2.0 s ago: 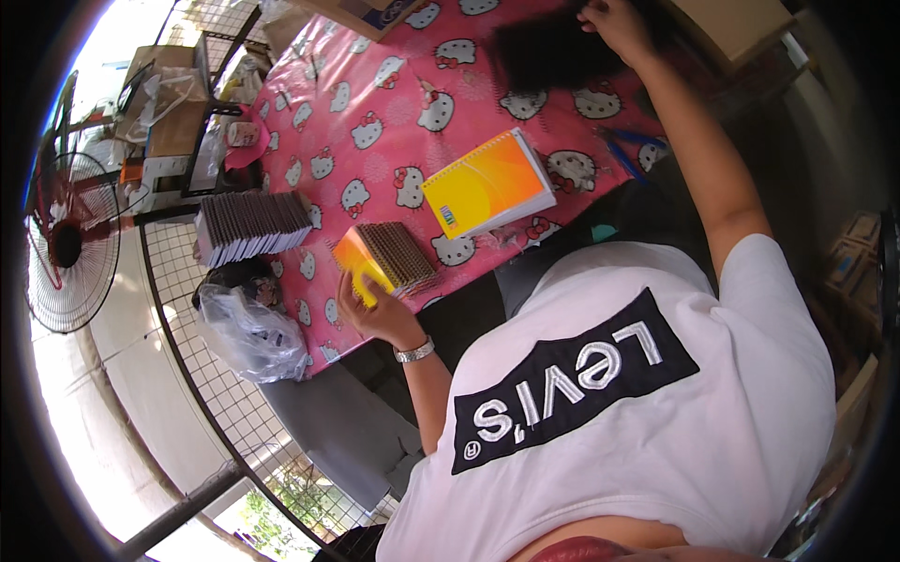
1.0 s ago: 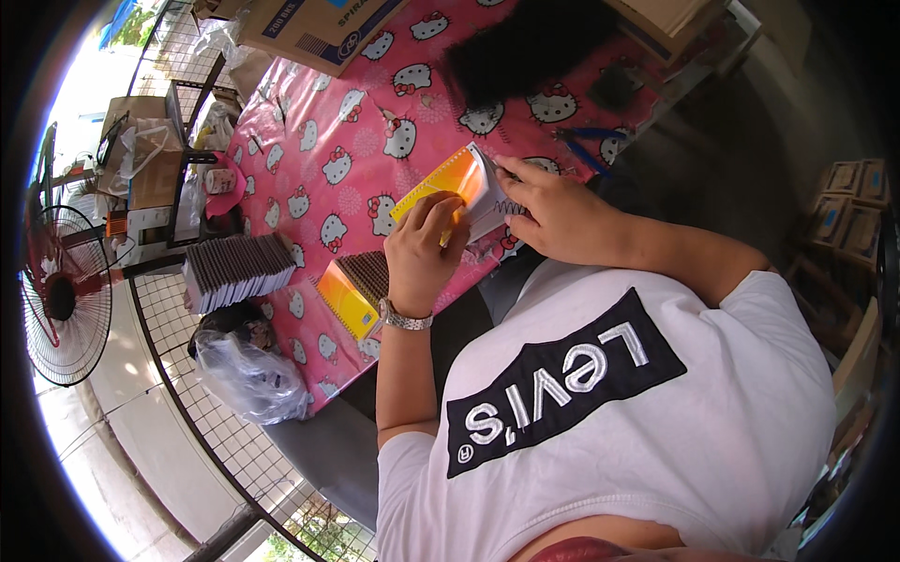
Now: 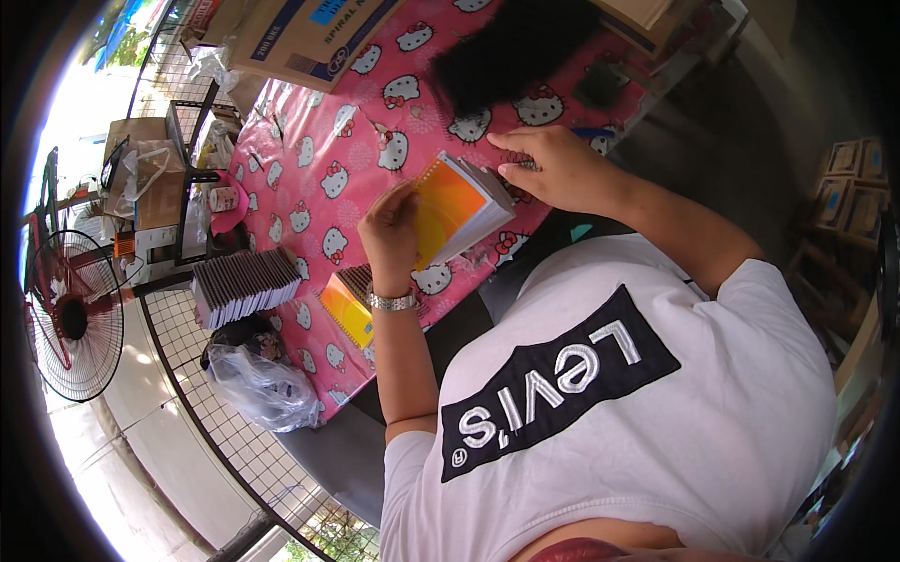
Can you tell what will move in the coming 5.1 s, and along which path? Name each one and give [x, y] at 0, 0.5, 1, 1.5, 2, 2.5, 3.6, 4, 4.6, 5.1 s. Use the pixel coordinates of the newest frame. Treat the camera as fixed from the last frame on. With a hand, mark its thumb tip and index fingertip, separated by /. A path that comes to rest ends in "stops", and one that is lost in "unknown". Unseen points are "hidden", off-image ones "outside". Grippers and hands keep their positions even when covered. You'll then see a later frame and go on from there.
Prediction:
yellow-orange notebook: [443, 208] [432, 210] [421, 216] [434, 219] [427, 224] [430, 198] [433, 216] [437, 212] [444, 220] [432, 206]
black spiral coil: [526, 166] [519, 148] [456, 156] [451, 160] [453, 157] [468, 149] [486, 195] [491, 209] [486, 218] [516, 195]
left hand: [413, 200]/[411, 182] [398, 219]/[395, 200] [392, 235]/[394, 213] [413, 250]/[419, 228] [397, 261]/[399, 240] [433, 208]/[421, 184] [414, 230]/[388, 198] [415, 238]/[376, 211] [421, 237]/[389, 211] [442, 201]/[445, 181]
right hand: [506, 169]/[494, 137] [505, 163]/[487, 139] [453, 174]/[430, 157] [445, 167]/[447, 161] [455, 183]/[454, 161] [446, 165]/[432, 161] [475, 228]/[444, 140] [470, 233]/[461, 139] [471, 220]/[452, 148] [492, 187]/[457, 135]

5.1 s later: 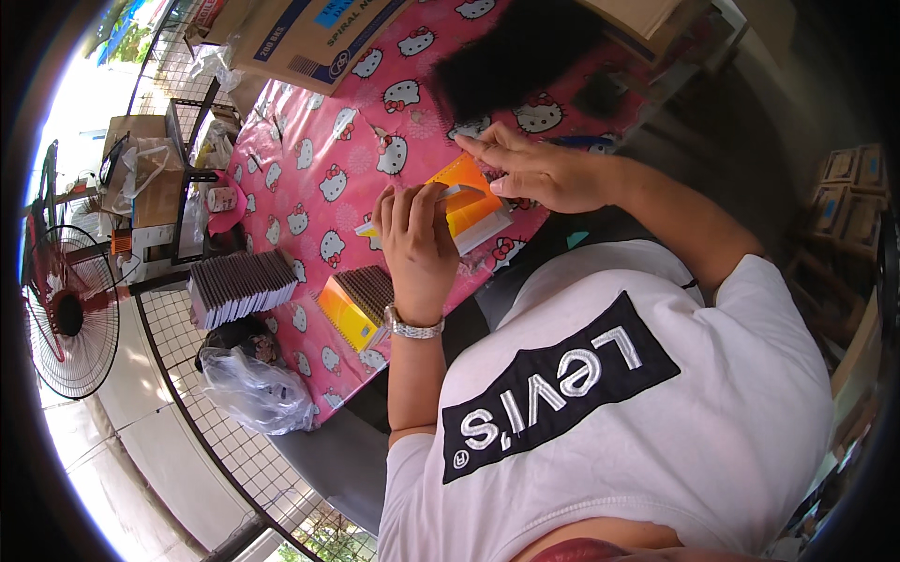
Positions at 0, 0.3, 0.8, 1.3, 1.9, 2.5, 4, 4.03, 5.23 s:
yellow-orange notebook: [430, 211] [427, 208] [436, 214] [438, 220] [434, 222] [438, 228] [425, 226] [426, 226] [434, 226]
black spiral coil: [515, 201] [505, 194] [511, 191] [514, 191] [507, 197] [518, 198] hidden hidden [455, 209]
dark green pad: [599, 94] [599, 94] [599, 94] [465, 179] [477, 142] [475, 177] hidden hidden [423, 196]
left hand: [442, 205]/[445, 185] [449, 204]/[449, 186] [463, 214]/[457, 193] [452, 217]/[433, 199] [464, 207]/[441, 197] [468, 221]/[444, 208] [444, 211]/[425, 201] [445, 213]/[425, 203] [424, 226]/[404, 216]
right hand: [492, 192]/[457, 140] [494, 181]/[446, 179] [502, 148]/[483, 132] [480, 168]/[457, 163] [492, 133]/[451, 147] [487, 176]/[461, 178] [452, 209]/[455, 193] [455, 213]/[460, 196] [446, 196]/[431, 191]

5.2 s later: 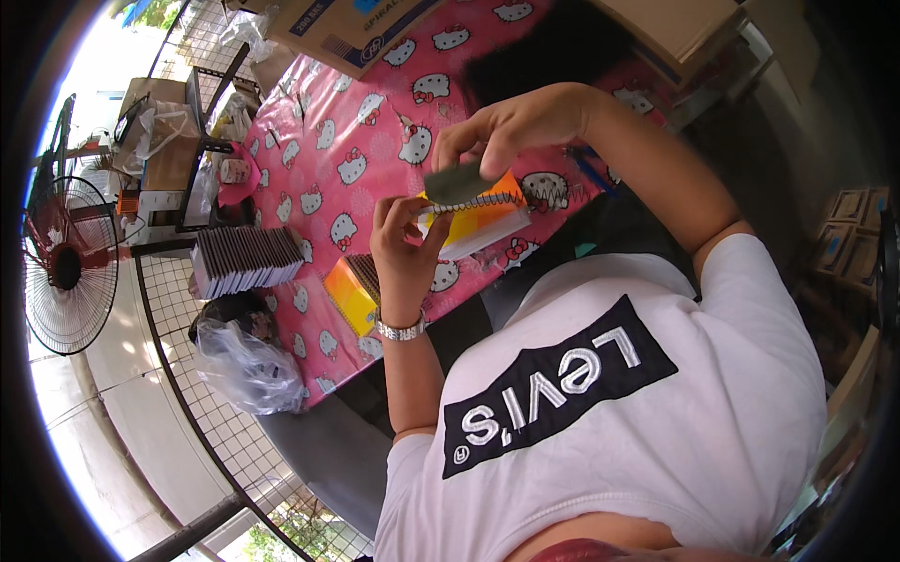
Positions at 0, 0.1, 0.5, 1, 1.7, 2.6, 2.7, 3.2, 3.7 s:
yellow-orange notebook: [458, 215] [456, 215] [458, 213] [450, 195] [440, 172] [358, 300] [353, 288] stops
black spiral coil: [481, 201] [475, 201] [466, 202] [450, 190] [434, 164] [372, 278] [368, 286] stops
dark green pad: [457, 181] [456, 169] [443, 178] [502, 115] [609, 107] [609, 107] hidden hidden hidden
blue-handled pliers: [589, 166] [589, 166] [589, 166] [589, 166] [514, 192] [577, 169] stops
yellow-orange notebook: [472, 215] [472, 215] [472, 215] [472, 215] [472, 215] [472, 215] [472, 215] [472, 215] [469, 192]
left hand: [444, 217]/[426, 204] [444, 216]/[425, 203] [444, 212]/[423, 199] [428, 207]/[414, 197] [422, 207]/[414, 196] [333, 266]/[329, 258] [339, 267]/[326, 252] [346, 301]/[329, 291] [479, 234]/[479, 217]
right hand: [475, 187]/[457, 181] [474, 193]/[453, 184] [458, 194]/[438, 188] [514, 134]/[510, 110] [530, 213]/[512, 165] [538, 92]/[537, 80] [534, 67]/[537, 59] [531, 57]/[531, 49] [536, 116]/[515, 104]

